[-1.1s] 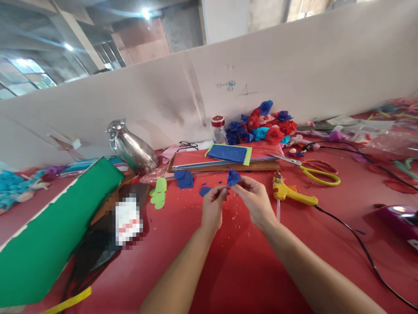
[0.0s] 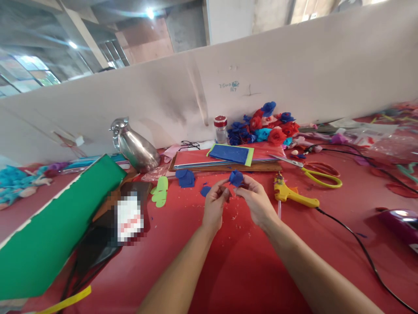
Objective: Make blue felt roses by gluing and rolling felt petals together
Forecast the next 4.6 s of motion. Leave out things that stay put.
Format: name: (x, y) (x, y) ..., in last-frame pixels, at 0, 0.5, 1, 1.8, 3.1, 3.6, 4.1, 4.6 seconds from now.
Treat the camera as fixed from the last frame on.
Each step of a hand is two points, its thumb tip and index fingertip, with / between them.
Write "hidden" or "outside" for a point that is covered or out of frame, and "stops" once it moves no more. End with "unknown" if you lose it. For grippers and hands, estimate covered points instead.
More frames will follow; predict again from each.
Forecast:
blue felt rose bud: (236, 179) (237, 181) (235, 179) (234, 177) (234, 175) (233, 173) (242, 167) (239, 169)
left hand: (230, 188)/(229, 181) (231, 190)/(230, 183) (230, 188)/(229, 182) (228, 188)/(227, 180) (230, 188)/(227, 182) (233, 188)/(228, 183) (242, 177)/(234, 178) (236, 181)/(234, 181)
right hand: (235, 190)/(231, 182) (242, 178)/(239, 182) (248, 176)/(242, 177) (238, 183)/(238, 184) (230, 185)/(230, 184) (232, 182)/(232, 183) (241, 178)/(239, 176) (238, 179)/(237, 178)

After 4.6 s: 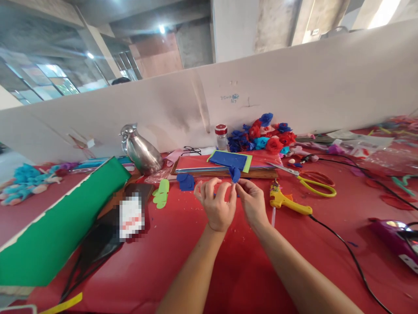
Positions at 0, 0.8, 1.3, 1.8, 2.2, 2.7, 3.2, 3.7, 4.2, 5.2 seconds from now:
blue felt rose bud: (235, 174) (232, 173) (231, 176) (232, 175) (232, 177) (233, 174) (226, 174) (224, 175) (221, 175) (220, 176)
right hand: (234, 184)/(233, 183) (232, 185)/(231, 183) (230, 185)/(230, 184) (231, 185)/(231, 184) (231, 186)/(231, 184) (236, 184)/(235, 183) (234, 187)/(230, 185) (232, 189)/(229, 187) (235, 190)/(230, 188) (228, 190)/(225, 192)

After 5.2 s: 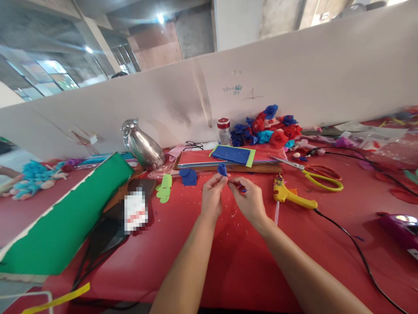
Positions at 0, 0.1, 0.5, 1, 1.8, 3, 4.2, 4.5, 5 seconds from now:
blue felt rose bud: (223, 170) (223, 169) (223, 171) (230, 178) (231, 176) (226, 169) (227, 178) (226, 174) (235, 176)
left hand: (228, 177)/(227, 177) (227, 176)/(227, 176) (227, 177)/(228, 179) (230, 180)/(229, 182) (232, 181)/(231, 180) (225, 176)/(226, 177) (231, 182)/(229, 187) (228, 178)/(228, 180) (233, 181)/(234, 181)
right hand: (231, 185)/(228, 186) (231, 185)/(227, 186) (231, 184)/(228, 185) (233, 184)/(231, 182) (242, 185)/(234, 181) (229, 185)/(226, 186) (227, 188)/(224, 188) (236, 184)/(236, 178) (236, 181)/(235, 180)

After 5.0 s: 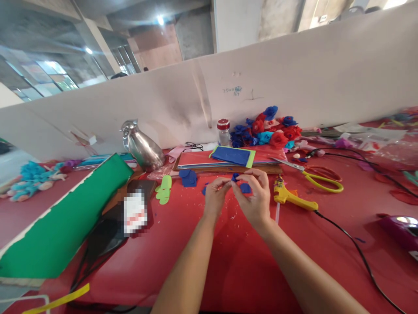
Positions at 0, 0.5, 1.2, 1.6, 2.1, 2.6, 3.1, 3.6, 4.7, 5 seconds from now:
blue felt rose bud: (235, 177) (234, 177) (227, 174) (229, 174) (221, 171) (207, 165) (214, 165) (228, 171) (237, 173) (235, 174)
left hand: (234, 182)/(234, 182) (233, 182)/(234, 182) (228, 178)/(230, 182) (231, 180)/(231, 182) (227, 178)/(226, 180) (214, 171)/(213, 178) (218, 172)/(218, 179) (229, 178)/(230, 186) (239, 182)/(238, 189) (239, 182)/(238, 188)
right hand: (237, 183)/(235, 181) (240, 183)/(235, 178) (241, 182)/(240, 181) (237, 183)/(232, 183) (238, 182)/(237, 179) (254, 171)/(250, 174) (249, 195)/(245, 191) (243, 187)/(238, 192) (236, 180)/(238, 184) (233, 181)/(234, 182)

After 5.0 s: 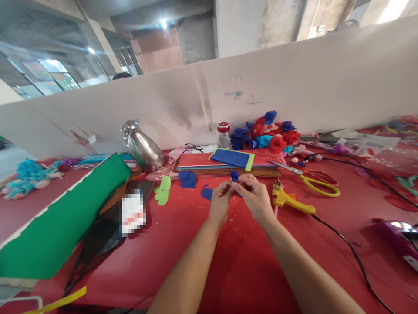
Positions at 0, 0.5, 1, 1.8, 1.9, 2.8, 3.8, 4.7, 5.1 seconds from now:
blue felt rose bud: (234, 176) (237, 178) (229, 169) (218, 172) (217, 171) (228, 174) (235, 171) (229, 180) (227, 181)
left hand: (238, 184)/(237, 190) (240, 186)/(240, 189) (235, 184)/(235, 185) (233, 184)/(231, 184) (231, 183)/(230, 185) (229, 184)/(228, 189) (238, 184)/(241, 190) (224, 181)/(224, 188) (222, 180)/(223, 183)
right hand: (232, 183)/(233, 185) (235, 183)/(237, 187) (242, 176)/(243, 182) (232, 184)/(234, 187) (231, 185)/(233, 188) (233, 188)/(233, 191) unknown

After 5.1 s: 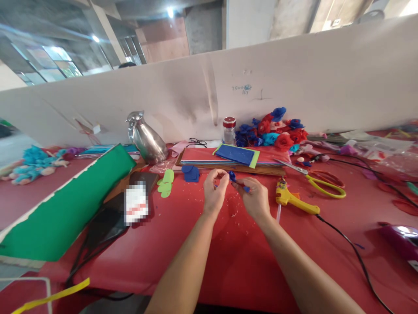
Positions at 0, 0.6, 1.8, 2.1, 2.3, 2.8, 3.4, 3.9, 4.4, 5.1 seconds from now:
left hand: (227, 176)/(228, 179) (226, 176)/(226, 180) (228, 174)/(227, 174) (228, 175)/(227, 180) (228, 176)/(228, 180) (224, 176)/(226, 183) (223, 171)/(225, 181) (237, 182)/(235, 179) (234, 179)/(233, 180) (234, 183)/(236, 184)

